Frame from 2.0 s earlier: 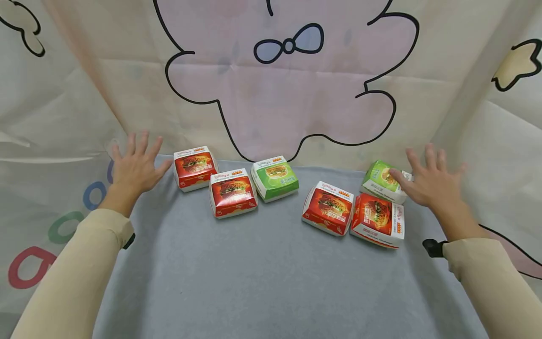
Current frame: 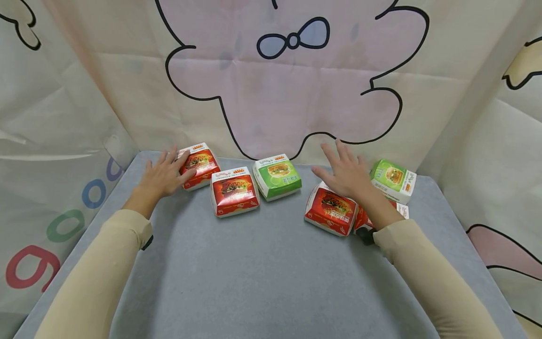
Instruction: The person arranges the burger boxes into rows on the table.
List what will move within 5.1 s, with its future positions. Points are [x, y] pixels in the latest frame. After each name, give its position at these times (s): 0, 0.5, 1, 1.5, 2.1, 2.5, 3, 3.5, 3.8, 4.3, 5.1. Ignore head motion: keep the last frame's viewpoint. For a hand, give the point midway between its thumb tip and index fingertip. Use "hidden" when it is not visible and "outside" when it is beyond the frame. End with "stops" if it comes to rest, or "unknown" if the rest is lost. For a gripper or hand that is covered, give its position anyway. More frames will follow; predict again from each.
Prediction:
red burger box: [198, 166] [199, 165] [200, 166] [203, 165] [211, 165] [218, 168] [223, 169] [225, 168] stops
red burger box: [235, 192] [235, 192] [235, 192] [235, 192] [237, 194] [242, 199] [243, 201] [244, 204] [245, 206] stops
left hand: [194, 161] [194, 160] [195, 160] [197, 160] [206, 159] [212, 161] [215, 163] [219, 164] stops
right hand: [322, 154] [308, 153] [292, 154] [276, 154] [264, 154] [262, 155] [256, 158] [248, 162] [245, 165] [241, 169] [241, 175]

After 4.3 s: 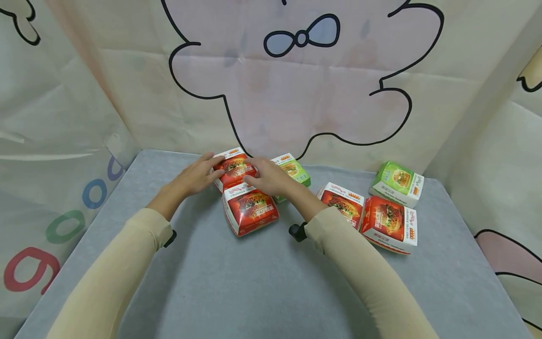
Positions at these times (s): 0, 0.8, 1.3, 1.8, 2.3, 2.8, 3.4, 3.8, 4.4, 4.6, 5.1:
right hand: [246, 170] [245, 176] [240, 179] [240, 180] unknown

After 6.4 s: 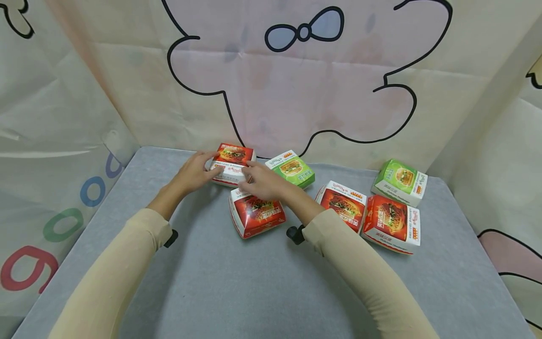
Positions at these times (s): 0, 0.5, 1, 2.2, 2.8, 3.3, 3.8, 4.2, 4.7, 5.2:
red burger box: [257, 211] [257, 211] [257, 211] [257, 209] [256, 210] [250, 213] [247, 213] stops
left hand: [223, 160] [224, 162] [224, 161] [237, 173] [248, 198] [242, 199] [238, 197] [239, 203] stops
right hand: [246, 185] [245, 173] [246, 173] [257, 182] [262, 192] [258, 197] [258, 198] [255, 200] [251, 189] [251, 195]

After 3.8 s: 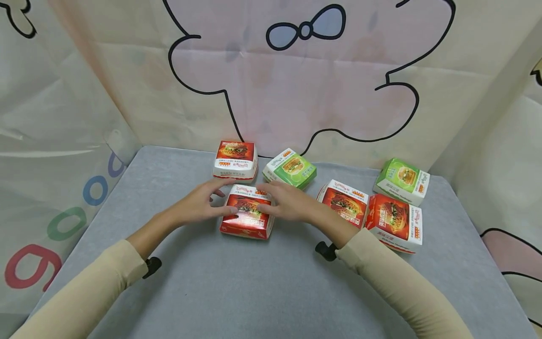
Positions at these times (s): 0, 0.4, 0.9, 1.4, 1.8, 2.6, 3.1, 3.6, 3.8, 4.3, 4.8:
red burger box: [248, 212] [247, 212] [246, 214] [247, 215] [246, 213] [244, 210] [240, 209] [235, 210] [234, 209] [231, 207] [224, 206]
left hand: [240, 197] [241, 202] [241, 201] [239, 201] [236, 194] [235, 203] [230, 200] [225, 194] [225, 194] [221, 191] [216, 189]
right hand: [259, 198] [257, 199] [253, 188] [252, 195] [254, 196] [254, 193] [252, 199] [250, 199] [249, 196] [248, 198] [242, 197]

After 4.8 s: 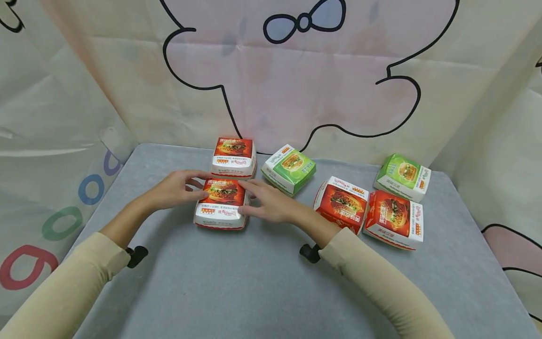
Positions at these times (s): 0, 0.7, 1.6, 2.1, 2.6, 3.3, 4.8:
left hand: [213, 188] [213, 188] [244, 158] [270, 163] [280, 171] [283, 177] [286, 173]
right hand: [240, 195] [241, 195] [283, 169] [291, 172] [295, 178] stops

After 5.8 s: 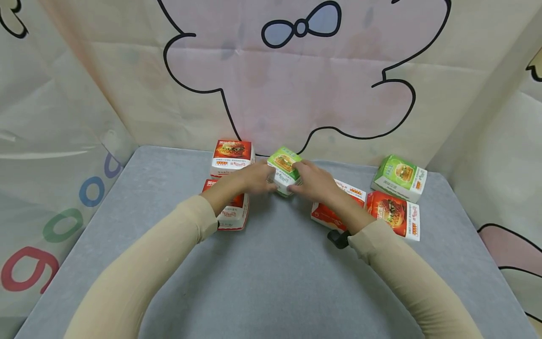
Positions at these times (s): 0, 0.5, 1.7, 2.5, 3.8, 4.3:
left hand: [279, 184] [280, 182] [274, 177] [274, 176] [283, 171] [285, 173]
right hand: [293, 177] [294, 176] [299, 171] [295, 173] [300, 169] [326, 173]

